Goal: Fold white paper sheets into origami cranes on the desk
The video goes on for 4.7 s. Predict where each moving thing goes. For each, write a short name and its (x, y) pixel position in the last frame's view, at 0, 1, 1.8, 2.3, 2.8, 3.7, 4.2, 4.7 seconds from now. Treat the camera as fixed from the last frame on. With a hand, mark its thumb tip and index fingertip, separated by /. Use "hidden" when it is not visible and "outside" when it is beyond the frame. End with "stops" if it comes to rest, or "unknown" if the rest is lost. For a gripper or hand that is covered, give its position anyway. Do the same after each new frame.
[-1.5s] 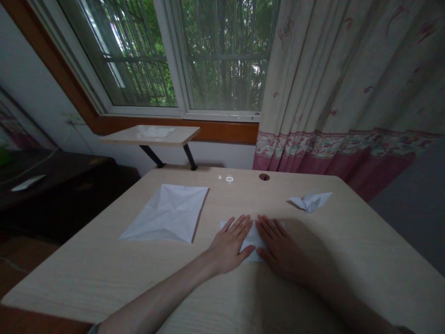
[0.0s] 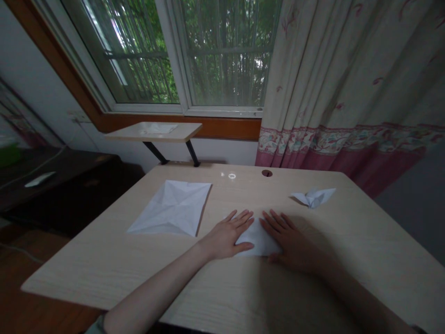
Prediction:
white square paper sheet: (257, 236) (257, 229) (260, 240) (259, 234) (258, 226) (259, 223) stops
left hand: (253, 251)/(256, 221) (248, 243)/(252, 239) (239, 235)/(254, 228) (235, 223)/(249, 217) (240, 222)/(249, 212) (251, 241)/(254, 215) (250, 249)/(253, 219) (251, 249)/(253, 219)
right hand: (266, 260)/(260, 220) (270, 249)/(260, 227) (286, 238)/(275, 228) (284, 227)/(276, 216) (269, 227)/(266, 208) (271, 226)/(277, 208) (276, 220)/(281, 207) (287, 216)/(282, 200)

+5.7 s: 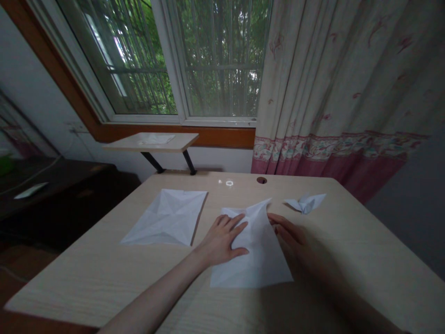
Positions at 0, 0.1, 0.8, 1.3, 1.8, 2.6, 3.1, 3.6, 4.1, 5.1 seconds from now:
white square paper sheet: (252, 243) (249, 243) (239, 244) (235, 243) (245, 242) (247, 243) stops
left hand: (249, 256)/(249, 225) (249, 255)/(251, 224) (231, 217)/(234, 206) (222, 217)/(227, 208) (241, 236)/(247, 225) (243, 242)/(250, 229) stops
right hand: (278, 227)/(267, 216) (276, 230)/(266, 218) (262, 252)/(253, 228) (259, 259)/(248, 239) (263, 245)/(254, 240) (265, 267)/(256, 236) (265, 287)/(254, 238) unknown

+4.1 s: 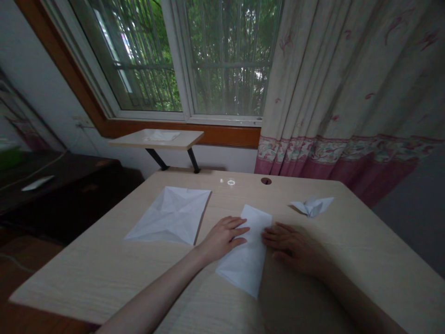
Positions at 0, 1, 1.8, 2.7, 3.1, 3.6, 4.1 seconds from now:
white square paper sheet: (248, 247) (250, 247) (249, 246) (248, 248) (240, 236) (244, 240) (260, 248)
left hand: (246, 241)/(252, 231) (246, 241)/(251, 230) (245, 240)/(249, 220) (242, 231)/(247, 220) (235, 220)/(235, 207) (232, 222)/(251, 222) (255, 257)/(263, 239)
right hand: (272, 256)/(260, 243) (272, 234)/(266, 219) (269, 252)/(265, 225) (268, 243)/(263, 226) (275, 235)/(267, 219) (288, 228)/(282, 210) (294, 231)/(288, 213)

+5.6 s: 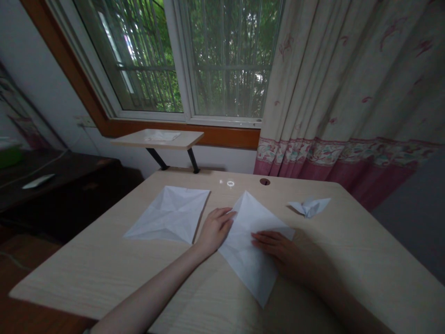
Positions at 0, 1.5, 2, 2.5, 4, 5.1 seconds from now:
white square paper sheet: (252, 241) (255, 241) (257, 250) (258, 251) (257, 251) (246, 240)
left hand: (231, 220)/(237, 213) (229, 217)/(232, 209) (234, 219)/(242, 225) (244, 237)/(251, 235) (253, 257)/(251, 234) (248, 237)/(249, 226)
right hand: (271, 252)/(251, 244) (288, 227)/(280, 207) (291, 227)/(275, 214) (288, 228)/(274, 228) (267, 242)/(260, 230) (284, 227)/(277, 215)

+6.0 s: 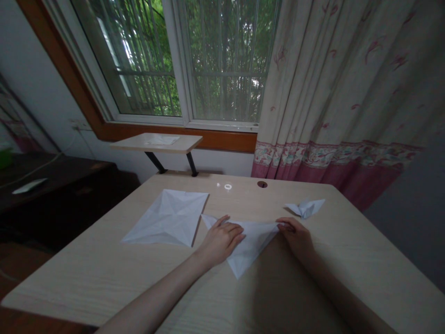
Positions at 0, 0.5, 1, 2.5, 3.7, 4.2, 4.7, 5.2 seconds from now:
white square paper sheet: (243, 243) (244, 242) (245, 243) (259, 236) (256, 239) (254, 243) stops
left hand: (244, 236)/(246, 234) (243, 236)/(246, 234) (242, 240)/(246, 232) (223, 219)/(224, 205) (244, 239)/(252, 226) (248, 248)/(252, 230) (249, 250)/(252, 228) (248, 249)/(245, 224)
right hand: (280, 223)/(278, 222) (284, 221)/(278, 217) (265, 246)/(255, 233) (279, 233)/(267, 223) (270, 237)/(263, 225) (266, 245)/(255, 230) (264, 247)/(256, 229) (262, 247)/(260, 225)

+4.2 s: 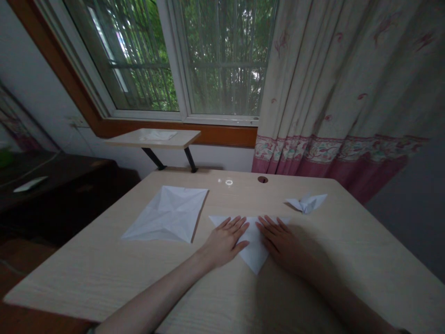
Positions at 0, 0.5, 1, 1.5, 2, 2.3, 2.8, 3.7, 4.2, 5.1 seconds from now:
left hand: (248, 243)/(252, 225) (249, 245)/(252, 224) (248, 244)/(245, 219) (244, 236)/(236, 214) (240, 232)/(232, 211) (240, 233)/(240, 215) (246, 241)/(252, 225) (248, 262)/(252, 231) (238, 236)/(245, 234) (226, 220)/(234, 212)
right hand: (267, 240)/(255, 225) (265, 242)/(256, 225) (262, 242)/(260, 220) (262, 246)/(262, 220) (263, 249)/(262, 220) (263, 251)/(261, 220) (264, 260)/(259, 223) (265, 255)/(259, 224) (266, 247)/(260, 226) (280, 219)/(278, 204)

